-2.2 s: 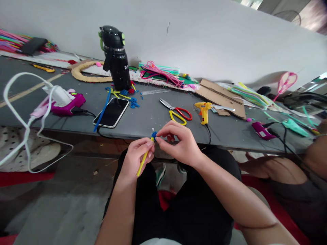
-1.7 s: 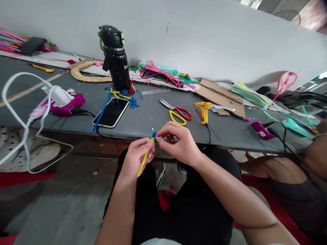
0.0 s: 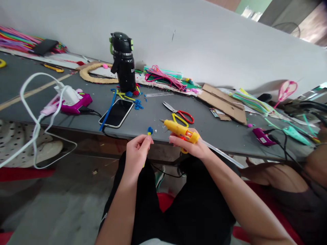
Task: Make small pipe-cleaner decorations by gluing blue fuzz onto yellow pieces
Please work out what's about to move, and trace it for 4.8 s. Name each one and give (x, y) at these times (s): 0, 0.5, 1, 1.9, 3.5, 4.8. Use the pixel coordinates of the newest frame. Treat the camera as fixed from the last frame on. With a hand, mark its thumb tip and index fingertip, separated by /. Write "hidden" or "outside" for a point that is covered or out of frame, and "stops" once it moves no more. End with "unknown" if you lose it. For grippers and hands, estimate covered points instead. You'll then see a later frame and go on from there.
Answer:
yellow pipe cleaner with blue fuzzy tip: (149, 135) (148, 134) (151, 135) (151, 135) (147, 146) (135, 145)
yellow hot glue gun: (181, 132) (178, 139) (177, 140) (176, 140) (204, 113) (203, 113)
left hand: (151, 137)/(153, 145) (151, 136)/(152, 144) (154, 137)/(155, 145) (154, 137)/(155, 145) (150, 138)/(153, 146) (137, 136)/(141, 143)
right hand: (170, 140)/(171, 141) (169, 144)/(177, 149) (169, 146)/(176, 151) (167, 148)/(178, 152) (198, 118)/(205, 119) (147, 99)/(147, 102)

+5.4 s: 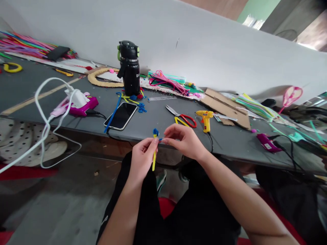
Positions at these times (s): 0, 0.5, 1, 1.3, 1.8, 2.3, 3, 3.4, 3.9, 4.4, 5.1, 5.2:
yellow pipe cleaner with blue fuzzy tip: (155, 150) (154, 150) (155, 151) (154, 151) (154, 153) (159, 141) (161, 141) (161, 142) stops
left hand: (158, 140)/(159, 146) (159, 140)/(157, 148) (159, 141)/(157, 150) (158, 140)/(156, 151) (160, 142)/(162, 145) (163, 144)/(164, 145) (163, 145)/(165, 146) (164, 145)/(167, 146) (165, 146)/(167, 148) stops
right hand: (163, 142)/(164, 137) (161, 139)/(161, 141) (159, 139)/(161, 143) (161, 140)/(160, 142) (163, 140)/(163, 140) (163, 138)/(164, 138) (166, 136)/(165, 137) (166, 137)/(165, 137) (167, 137)/(166, 138) (166, 144)/(163, 134) stops

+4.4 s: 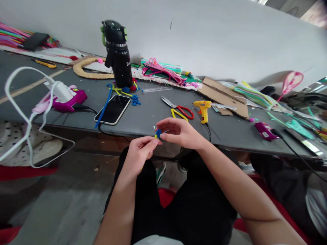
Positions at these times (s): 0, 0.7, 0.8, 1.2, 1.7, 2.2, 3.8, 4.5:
yellow pipe cleaner with blue fuzzy tip: (156, 137) (157, 137) (157, 137) (157, 138) (158, 137) (158, 137) (153, 147) (154, 134)
right hand: (161, 137)/(157, 127) (160, 139)/(157, 130) (160, 139)/(157, 130) (163, 136)/(158, 129) (162, 136)/(159, 130) (163, 136)/(159, 131) (164, 131)/(160, 131) (198, 114)/(206, 119)

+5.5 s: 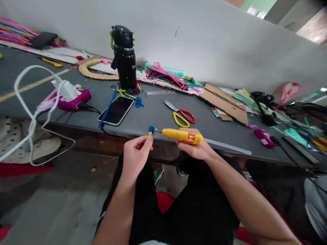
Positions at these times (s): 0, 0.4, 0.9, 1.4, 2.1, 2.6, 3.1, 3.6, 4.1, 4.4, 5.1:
yellow pipe cleaner with blue fuzzy tip: (150, 133) (152, 133) (152, 133) (152, 134) (154, 135) (150, 135) (144, 134) (137, 133) (140, 133) (135, 131) (141, 142)
yellow hot glue gun: (183, 136) (180, 137) (180, 138) (180, 138) (202, 109) (204, 112) stops
small blue fuzz piece: hidden hidden hidden hidden hidden hidden hidden (138, 106) (143, 106) (144, 108) (145, 132)
left hand: (153, 138)/(155, 139) (155, 138)/(156, 141) (155, 138)/(157, 141) (155, 139)/(157, 142) (155, 140)/(158, 140) (152, 139)/(155, 141) (145, 137)/(150, 138) (139, 137)/(143, 138) (141, 136)/(145, 137) (138, 134)/(142, 134) (144, 131)/(146, 138)
right hand: (178, 145)/(181, 145) (177, 147)/(182, 146) (177, 146)/(182, 146) (178, 145)/(183, 146) (194, 113)/(195, 113) (200, 121)/(206, 122) (152, 109)/(151, 109) (139, 107)/(139, 108) (146, 108)/(147, 108) (147, 109)/(148, 107) (147, 136)/(152, 129)

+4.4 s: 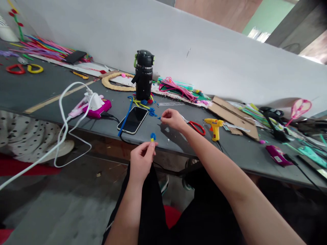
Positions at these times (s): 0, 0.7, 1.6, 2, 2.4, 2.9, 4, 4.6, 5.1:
yellow pipe cleaner with blue fuzzy tip: (152, 140) (158, 151) (159, 156) (161, 157) (161, 157) (163, 157) (167, 143) (169, 145) (169, 146)
small blue fuzz piece: (159, 118) (163, 143) (166, 146) (169, 147) (169, 147) (172, 148) (175, 147) (173, 145) (173, 144)
left hand: (155, 143)/(158, 144) (162, 142)/(162, 148) (165, 146)/(165, 153) (169, 145)/(169, 150) (169, 146)/(169, 150) (170, 147)/(169, 152) (171, 147)/(171, 152) (171, 148)/(173, 149) (172, 149)/(173, 150)
right hand: (161, 120)/(163, 118) (165, 146)/(169, 140) (169, 148)/(164, 144) (170, 152)/(167, 146) (171, 151)/(170, 149) (175, 148)/(174, 148) (176, 146)/(176, 146) stops

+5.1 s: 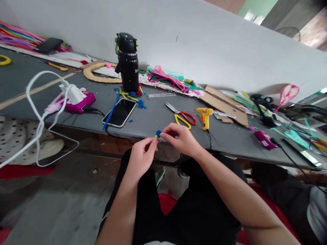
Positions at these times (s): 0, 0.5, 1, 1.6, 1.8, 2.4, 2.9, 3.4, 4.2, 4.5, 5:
right hand: (161, 135)/(163, 137) (163, 138)/(164, 140) (163, 136)/(166, 138) (164, 137)/(164, 137) (163, 137)/(164, 137) (162, 139)/(162, 137) (163, 138)/(162, 137) (167, 132)/(166, 132) (171, 131)/(167, 130) (162, 141)/(158, 133) (163, 139)/(160, 135)

